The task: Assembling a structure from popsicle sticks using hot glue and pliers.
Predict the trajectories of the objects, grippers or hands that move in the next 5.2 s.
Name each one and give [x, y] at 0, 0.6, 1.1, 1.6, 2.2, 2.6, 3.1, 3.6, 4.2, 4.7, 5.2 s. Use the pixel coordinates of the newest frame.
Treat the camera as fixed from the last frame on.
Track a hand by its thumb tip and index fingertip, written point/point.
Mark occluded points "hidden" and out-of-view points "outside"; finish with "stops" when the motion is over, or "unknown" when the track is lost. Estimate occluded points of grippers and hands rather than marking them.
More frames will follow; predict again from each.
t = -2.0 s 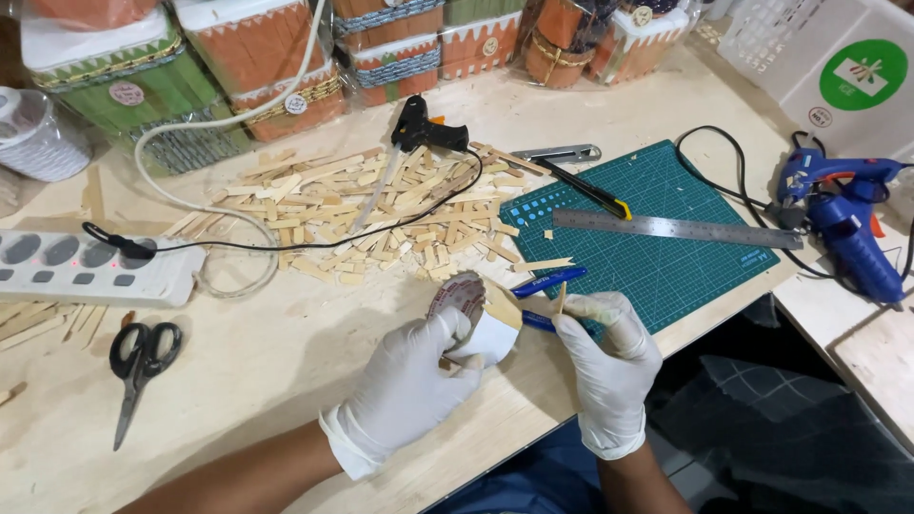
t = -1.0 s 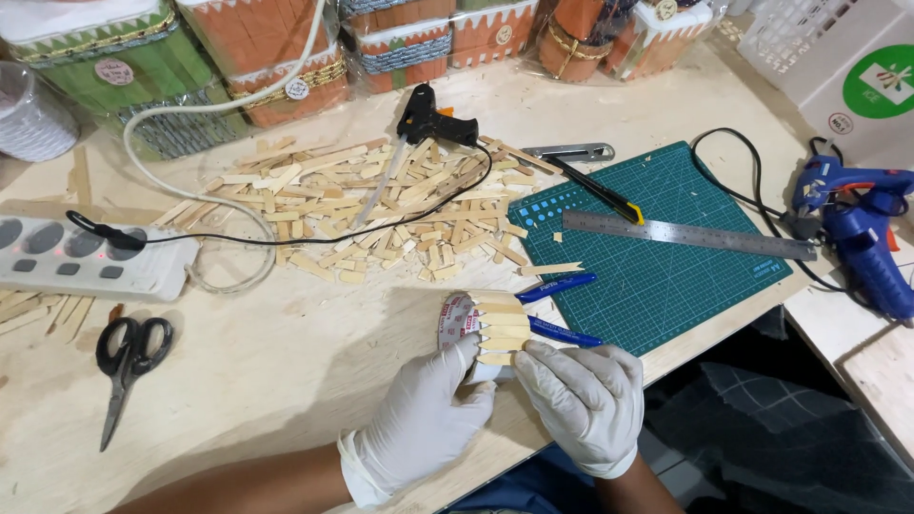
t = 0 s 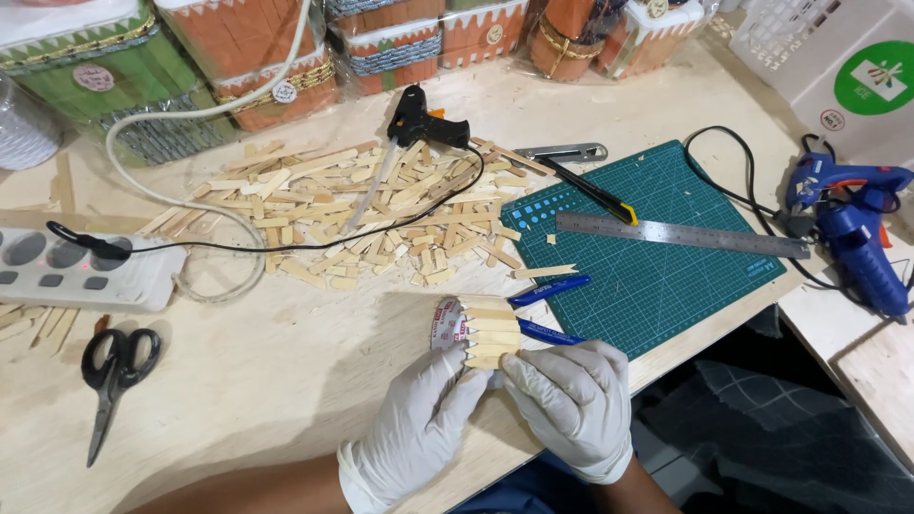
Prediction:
tape roll ring covered with popsicle sticks: [476, 334] [479, 339] [486, 341] [489, 345] [488, 346] [489, 350] [490, 347] [502, 329] [501, 338] stops
short pointed popsicle stick piece: [484, 363] [485, 363] [492, 370] [495, 380] [495, 382] [492, 382] [497, 384] [498, 359] [502, 377] [504, 381] [498, 376]
left hand: [481, 373]/[498, 337] [475, 369]/[489, 340] [482, 376]/[502, 349] [487, 379]/[504, 356] [484, 376]/[503, 377] [481, 381]/[503, 373] [486, 385]/[500, 371] [491, 378]/[474, 340] [498, 387]/[484, 357] [501, 379]/[506, 360] [490, 382]/[491, 374]
right hand: [507, 369]/[513, 358] [538, 358]/[528, 351] [508, 378]/[525, 360] [507, 380]/[529, 391] [523, 385]/[524, 382] [522, 393]/[521, 382] [517, 389]/[524, 392] [523, 366]/[526, 352] [512, 381]/[515, 371] [512, 385]/[518, 383] [533, 381]/[526, 365]

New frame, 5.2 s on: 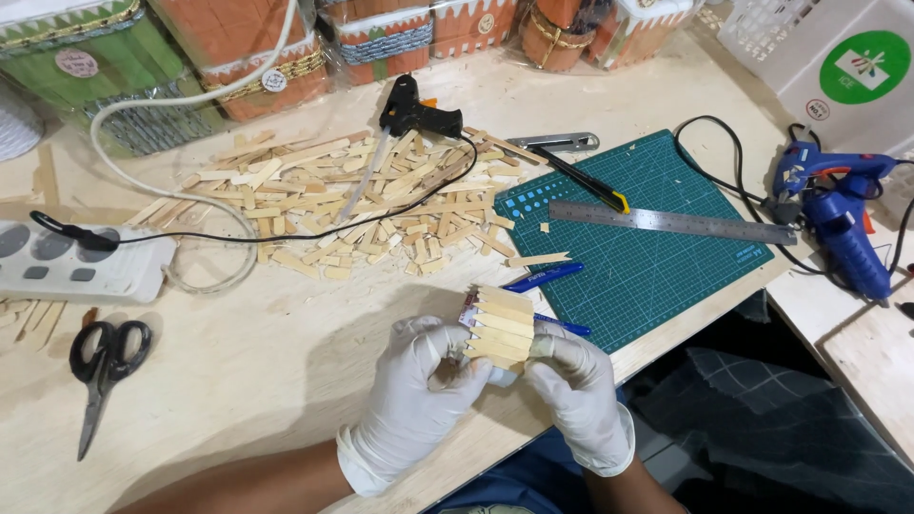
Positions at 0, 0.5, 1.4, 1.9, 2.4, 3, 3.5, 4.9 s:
short pointed popsicle stick piece: [494, 360] [496, 351] [488, 361] [493, 366] [493, 371] [495, 380] [491, 374] hidden
left hand: [486, 365]/[487, 358] [478, 355]/[479, 344] [492, 371]/[471, 331] [497, 372]/[491, 352] [503, 371]/[496, 356] [506, 383]/[491, 374] [502, 379]/[481, 370] [511, 396]/[485, 310]
right hand: [529, 365]/[521, 350] [520, 359]/[520, 342] [507, 369]/[505, 356] [521, 376]/[526, 343] [542, 354]/[531, 338] [531, 349]/[539, 334] [570, 331]/[558, 346] [524, 356]/[523, 336]

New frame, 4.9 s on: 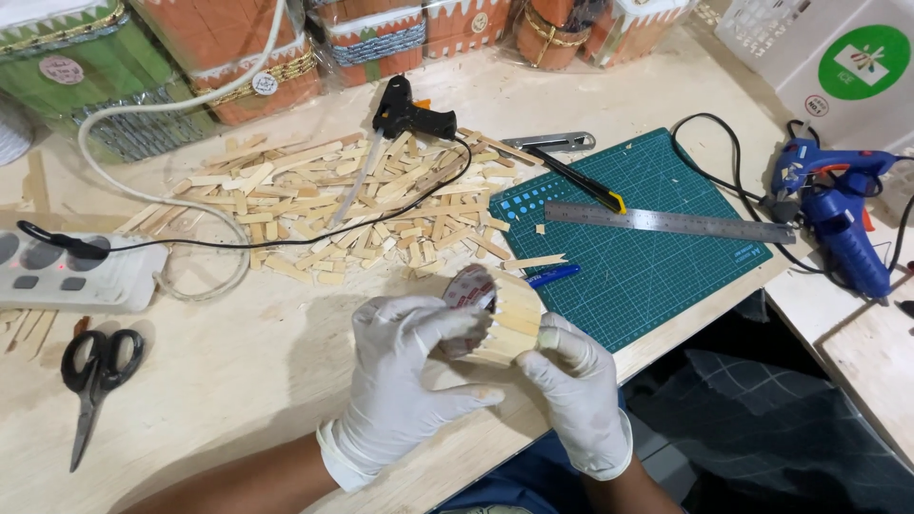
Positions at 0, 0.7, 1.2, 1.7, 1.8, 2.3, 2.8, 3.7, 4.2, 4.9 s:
tape roll ring covered with popsicle sticks: [493, 314] [503, 316] [512, 316] [513, 320] [505, 318] [448, 295] [447, 296] [472, 317] [474, 314] [472, 309]
blue-handled cutting pliers: [544, 286] [544, 286] [544, 286] [544, 286] [544, 286] [527, 330] [519, 326] [635, 160] [631, 161] [625, 163]
left hand: [506, 402]/[479, 313] [500, 356]/[479, 344] [487, 370]/[485, 335] [483, 362]/[482, 351] [482, 366]/[475, 347] [412, 335]/[435, 337] [405, 334]/[419, 315] [467, 363]/[476, 348] [427, 347]/[431, 297] [479, 427]/[482, 410]
right hand: [520, 359]/[519, 339] [535, 352]/[527, 348] [553, 344]/[544, 352] [561, 328]/[542, 333] [566, 329]/[545, 333] [531, 341]/[535, 317] [516, 338]/[538, 271] [624, 171]/[664, 159] [577, 161]/[584, 153] [454, 216]/[477, 210]

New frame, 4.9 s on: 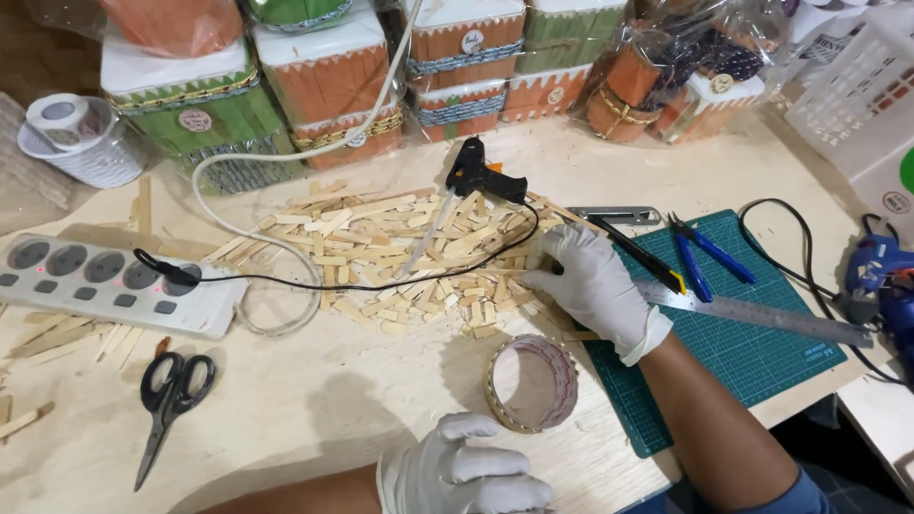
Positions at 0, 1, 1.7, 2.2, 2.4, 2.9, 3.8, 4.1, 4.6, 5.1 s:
long darker popsicle stick: hidden hidden hidden hidden hidden [508, 247] [496, 273] [495, 276] [487, 283] [346, 219]
pale popsicle stick: hidden hidden hidden hidden hidden hidden [514, 245] [514, 250] [494, 252] [504, 245]
left hand: [534, 512]/[539, 494] [528, 489]/[553, 469] outside/[555, 450] [508, 493]/[545, 435] [506, 485]/[542, 428] [495, 434]/[523, 404] [464, 317]/[466, 309] [459, 315]/[467, 323] [437, 304]/[447, 317] [359, 220]/[358, 213]
right hand: [515, 278]/[539, 275] [552, 238]/[554, 222] [498, 249]/[482, 233] [493, 246]/[497, 233] [502, 245]/[507, 233] [538, 234]/[537, 231] [527, 248]/[535, 231] [524, 252]/[538, 230] [525, 251]/[529, 236] [541, 240]/[537, 231]

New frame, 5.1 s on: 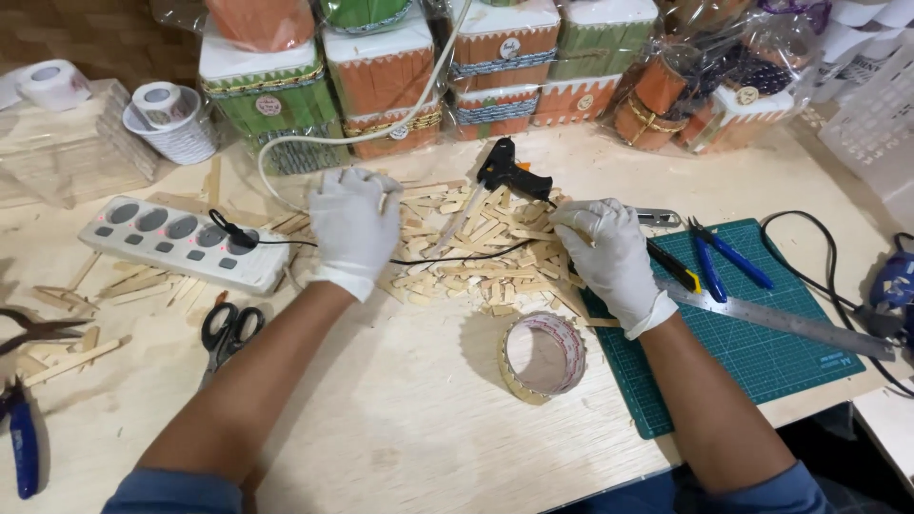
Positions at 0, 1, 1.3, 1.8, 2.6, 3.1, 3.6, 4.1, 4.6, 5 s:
long darker popsicle stick: [384, 201] [463, 231] stops
long pale popsicle stick: hidden [464, 164] [574, 217] [553, 237] [595, 182] [576, 187] [574, 189] [571, 192] [618, 168] [718, 337]
left hand: [396, 203]/[395, 196] [452, 184]/[445, 181] [558, 229]/[550, 210] [537, 234]/[538, 213] [558, 447]/[540, 377] [568, 418]/[518, 283] [564, 394]/[526, 288] [561, 398]/[534, 294] [582, 427]/[551, 320] [579, 408]/[559, 372]
right hand: [560, 231]/[556, 223] [560, 226]/[568, 227] [600, 210]/[567, 224] [560, 234]/[561, 221] [633, 198]/[629, 198] [621, 202]/[617, 200] [616, 197]/[613, 200] [613, 198]/[611, 199] [665, 188]/[662, 186] [750, 352]/[749, 344]

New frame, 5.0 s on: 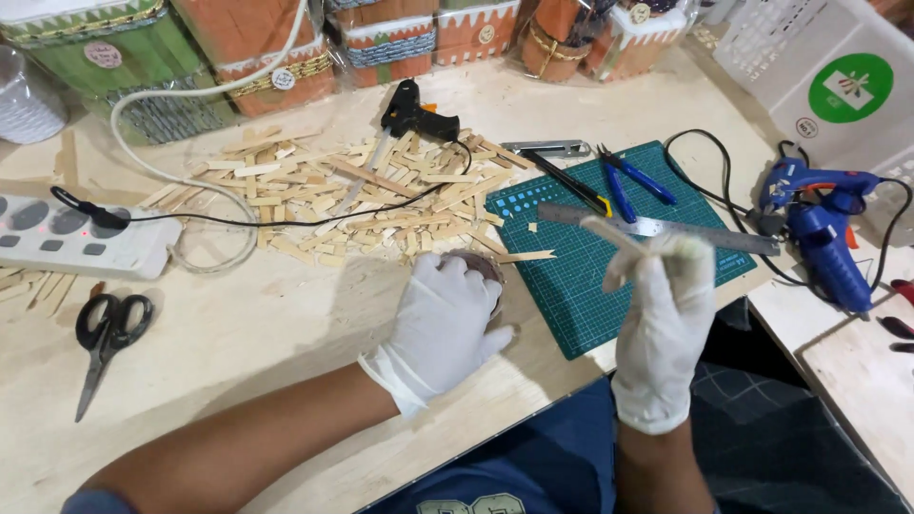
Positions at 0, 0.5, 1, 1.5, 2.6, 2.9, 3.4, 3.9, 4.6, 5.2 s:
tape roll ring covered with popsicle sticks: [470, 280] [517, 285] [510, 282] [508, 281] [510, 287] [510, 284] [490, 255] [476, 239] [472, 232] [469, 235]
long pale popsicle stick: [617, 238] [534, 319] [532, 314] [527, 313] [530, 316] [530, 316] [527, 284] [514, 264] stops
left hand: [506, 335]/[483, 304] [520, 323]/[528, 281] [509, 319]/[515, 284] [500, 307]/[517, 281] [498, 306]/[517, 274] [501, 306]/[521, 286] [479, 278]/[493, 271] [467, 262]/[477, 251] [457, 260]/[486, 258] [461, 259]/[475, 249]
right hand: [646, 247]/[644, 239] [578, 336]/[570, 333] [573, 329]/[569, 328] [569, 330]/[567, 332] [570, 333]/[568, 331] [570, 333]/[568, 332] [598, 282]/[590, 263] [590, 190]/[601, 180] [575, 190]/[597, 173] [586, 196]/[598, 184]

